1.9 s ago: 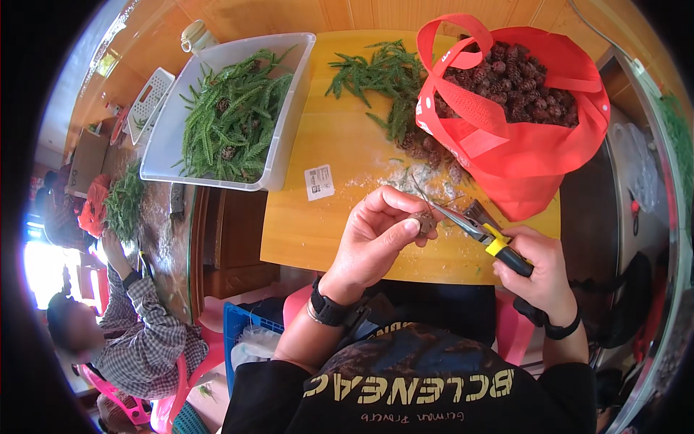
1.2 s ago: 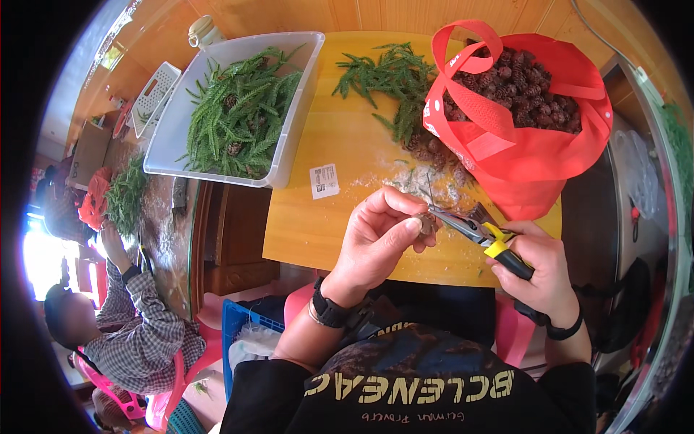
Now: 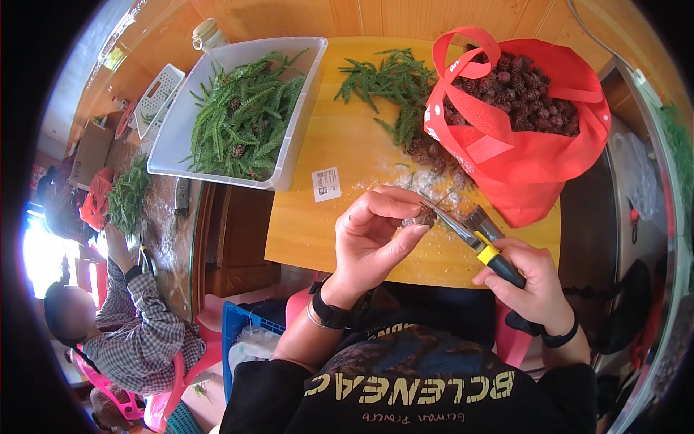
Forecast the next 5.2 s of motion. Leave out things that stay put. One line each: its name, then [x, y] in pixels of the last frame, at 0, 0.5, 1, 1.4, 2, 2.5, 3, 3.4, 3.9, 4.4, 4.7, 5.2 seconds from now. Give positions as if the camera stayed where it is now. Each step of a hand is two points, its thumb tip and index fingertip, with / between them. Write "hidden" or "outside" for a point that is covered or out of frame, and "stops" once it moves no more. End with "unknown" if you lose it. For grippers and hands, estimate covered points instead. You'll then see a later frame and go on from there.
yellow and black pliers: [484, 247] [483, 247] [487, 250] [489, 248] [487, 255] [487, 252] [488, 245] [489, 238] [490, 238] [489, 238] [522, 230] [507, 228]
small pine cone with wire: [422, 217] [425, 220] [430, 231] [423, 221] [427, 239] [426, 235] [430, 225] [432, 215] [433, 214] [431, 213] [403, 195] [433, 216]
left hand: [422, 232]/[408, 217] [423, 227]/[413, 219] [422, 235]/[418, 221] [419, 223]/[411, 212] [416, 233]/[415, 227] [425, 238]/[418, 222] [415, 218]/[429, 208] [422, 212]/[425, 198] [424, 216]/[425, 205] [426, 222]/[424, 210] [396, 196]/[400, 182] [433, 223]/[429, 206]
right hand: [492, 281]/[491, 276] [487, 270]/[502, 270] [497, 284]/[488, 273] [497, 283]/[488, 268] [491, 293]/[490, 282] [485, 282]/[508, 277] [488, 271]/[508, 266] [490, 266]/[510, 261] [490, 265]/[509, 259] [494, 271]/[505, 262] [533, 254]/[539, 256] [517, 258]/[525, 245]

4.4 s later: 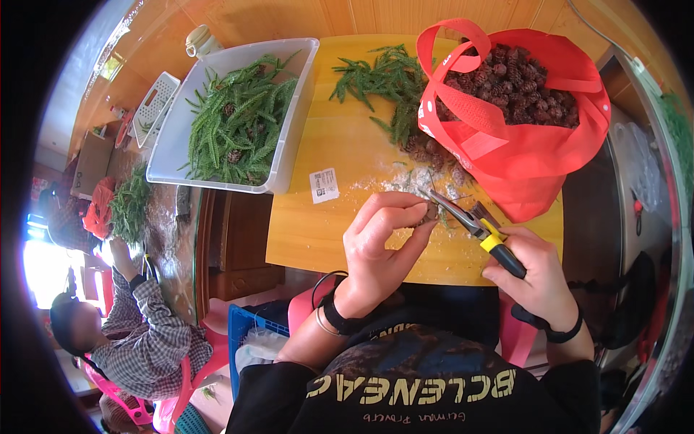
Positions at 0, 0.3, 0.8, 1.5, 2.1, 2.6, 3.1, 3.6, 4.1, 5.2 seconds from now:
yellow and black pliers: [488, 235] [522, 225] [508, 223] stops
small pine cone with wire: [426, 213] [397, 195] [430, 214] [444, 210] [459, 214] [456, 209] [463, 216] [464, 216] [463, 219] hidden
green artificial fir sprig: hidden hidden hidden hidden [386, 121] [425, 191] [428, 200] [430, 205] [428, 207] [444, 212]
left hand: [422, 221]/[418, 210] [391, 196]/[394, 182] [429, 222]/[425, 205] [414, 144]/[411, 129] [372, 118]/[363, 122] [398, 193]/[406, 169] [422, 216]/[415, 176] [414, 220]/[420, 186] [403, 207]/[414, 176] [434, 239]/[432, 218]
right hand: [493, 269]/[504, 260] [534, 250]/[540, 251] [518, 253]/[526, 239] [457, 207]/[440, 195] [451, 220]/[439, 216] [439, 212]/[435, 193] [446, 213]/[441, 199] [453, 215]/[443, 194] [448, 221]/[442, 204] [459, 207]/[449, 199]

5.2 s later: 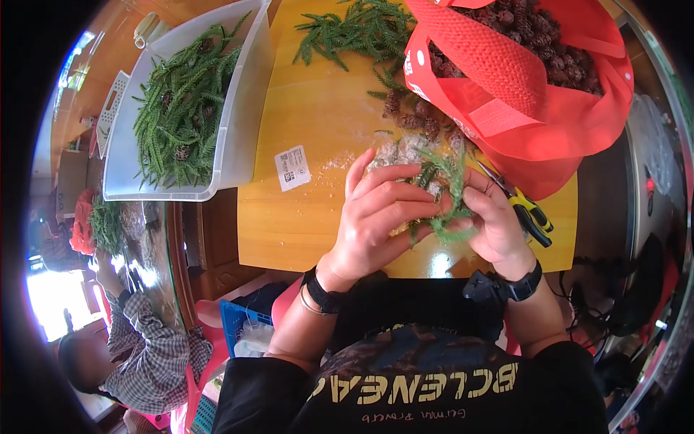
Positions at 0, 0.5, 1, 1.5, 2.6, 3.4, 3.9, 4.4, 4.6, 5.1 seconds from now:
small pine cone with wire: hidden [485, 202] [477, 208] [471, 218] [472, 214] [472, 206] [485, 198] [449, 228] [439, 227] [447, 225]
green artificial fir sprig: [442, 195] [423, 196] [427, 210] [429, 222] [424, 207] [421, 199] [416, 194] [415, 195] [412, 197] [418, 197]
left hand: [431, 230]/[428, 205] [416, 226]/[417, 194] [422, 234]/[422, 209] [425, 241]/[423, 215] [425, 232]/[410, 213] [430, 238]/[420, 205] [396, 190]/[393, 177] [392, 189]/[389, 178] [394, 198]/[389, 183] [395, 202]/[383, 187]
right hand: [461, 188]/[449, 178] [468, 200]/[457, 151] [444, 212]/[450, 196] [447, 216]/[432, 182] [446, 207]/[439, 196] [446, 203]/[444, 190] [460, 208]/[471, 158] [454, 239]/[434, 209] [447, 236]/[433, 199] [446, 242]/[450, 211]

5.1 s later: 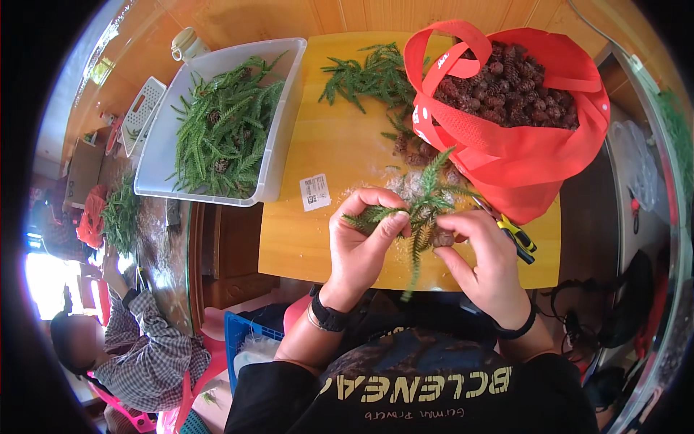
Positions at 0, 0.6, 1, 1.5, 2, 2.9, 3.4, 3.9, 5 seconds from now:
small pine cone with wire: [442, 237] [441, 234] [448, 233] [443, 236] hidden hidden hidden hidden [431, 279]
green artificial fir sprig: [421, 214] [426, 229] [426, 234] [427, 239] [436, 237] [439, 252] [447, 253] [452, 249] [432, 263]
left hand: [404, 216]/[395, 206] [422, 234]/[417, 223] [429, 247]/[422, 230] [431, 253]/[417, 233] [433, 254]/[427, 243] [441, 274]/[441, 262] [443, 273]/[449, 265] [443, 270]/[450, 258] [421, 287]/[417, 249]
right hand: [441, 252]/[444, 224] [438, 245]/[448, 194] [438, 244]/[442, 216] [444, 246]/[440, 214] [460, 243]/[457, 199] [457, 270]/[465, 257] [458, 265]/[479, 258] [463, 268]/[476, 258] [521, 259]/[525, 239]

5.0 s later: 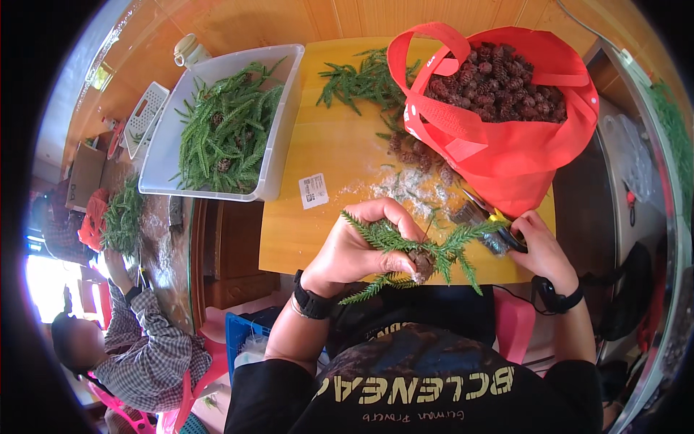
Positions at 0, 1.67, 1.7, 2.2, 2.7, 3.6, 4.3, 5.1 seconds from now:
yellow and black pliers: [501, 222] [477, 265] [476, 265] [478, 267] [488, 242] [500, 229] [505, 214] [459, 219]
small pine cone with wire: [422, 264] [403, 304] [403, 303] [401, 303] [414, 267] [411, 269] [423, 222] hidden
green artificial fir sprig: [423, 248] [413, 290] [413, 289] [411, 289] [413, 254] [406, 250] [409, 212] [401, 184]
left hand: [412, 271]/[408, 236] [391, 304]/[407, 266] [392, 305]/[408, 267] [389, 303]/[402, 266] [409, 275]/[408, 239] [412, 278]/[404, 241] [426, 228]/[409, 201] [397, 194]/[393, 181]
right hand: [515, 253]/[519, 233] [489, 298]/[494, 273] [490, 298]/[494, 273] [488, 301]/[496, 272] [496, 279]/[515, 251] [533, 269]/[560, 230] [540, 259]/[568, 239] [486, 267]/[507, 264]

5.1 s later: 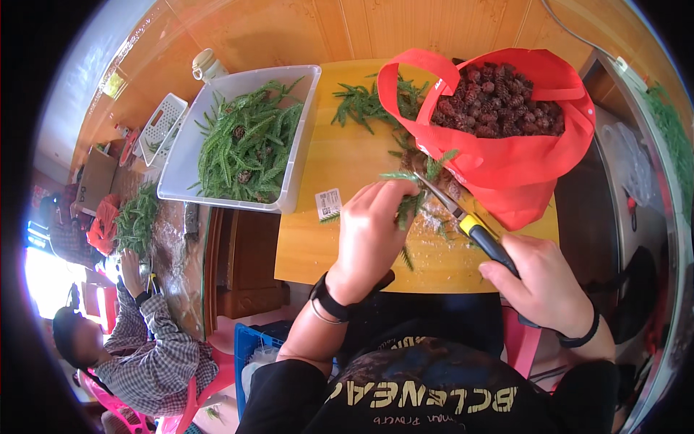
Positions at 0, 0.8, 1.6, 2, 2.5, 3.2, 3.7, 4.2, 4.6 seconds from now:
yellow and black pliers: [468, 224] [507, 224] [465, 201] [465, 201] [465, 201] [465, 201] [465, 201] [465, 201] hidden
small pine cone with wire: hidden [422, 248] [439, 284] [443, 289] [447, 276] [443, 297] [451, 288] [447, 303] [454, 287]
green artificial fir sprig: [415, 195] [420, 234] [440, 271] [441, 275] [436, 268] [436, 286] [436, 274] [441, 288] [440, 274]
left hand: [412, 205]/[409, 192] [423, 252]/[406, 220] [435, 287]/[431, 255] [442, 293]/[445, 263] [447, 283]/[439, 259] [441, 300]/[446, 274] [447, 292]/[444, 265] [449, 302]/[453, 276] [451, 288]/[448, 266]
right hand: [494, 270]/[513, 267] [515, 261]/[522, 247] [506, 240]/[506, 228] [459, 279]/[459, 262] [467, 263]/[464, 246] [469, 271]/[470, 266] [479, 265]/[479, 252] [481, 270]/[479, 266] [483, 265]/[476, 249]

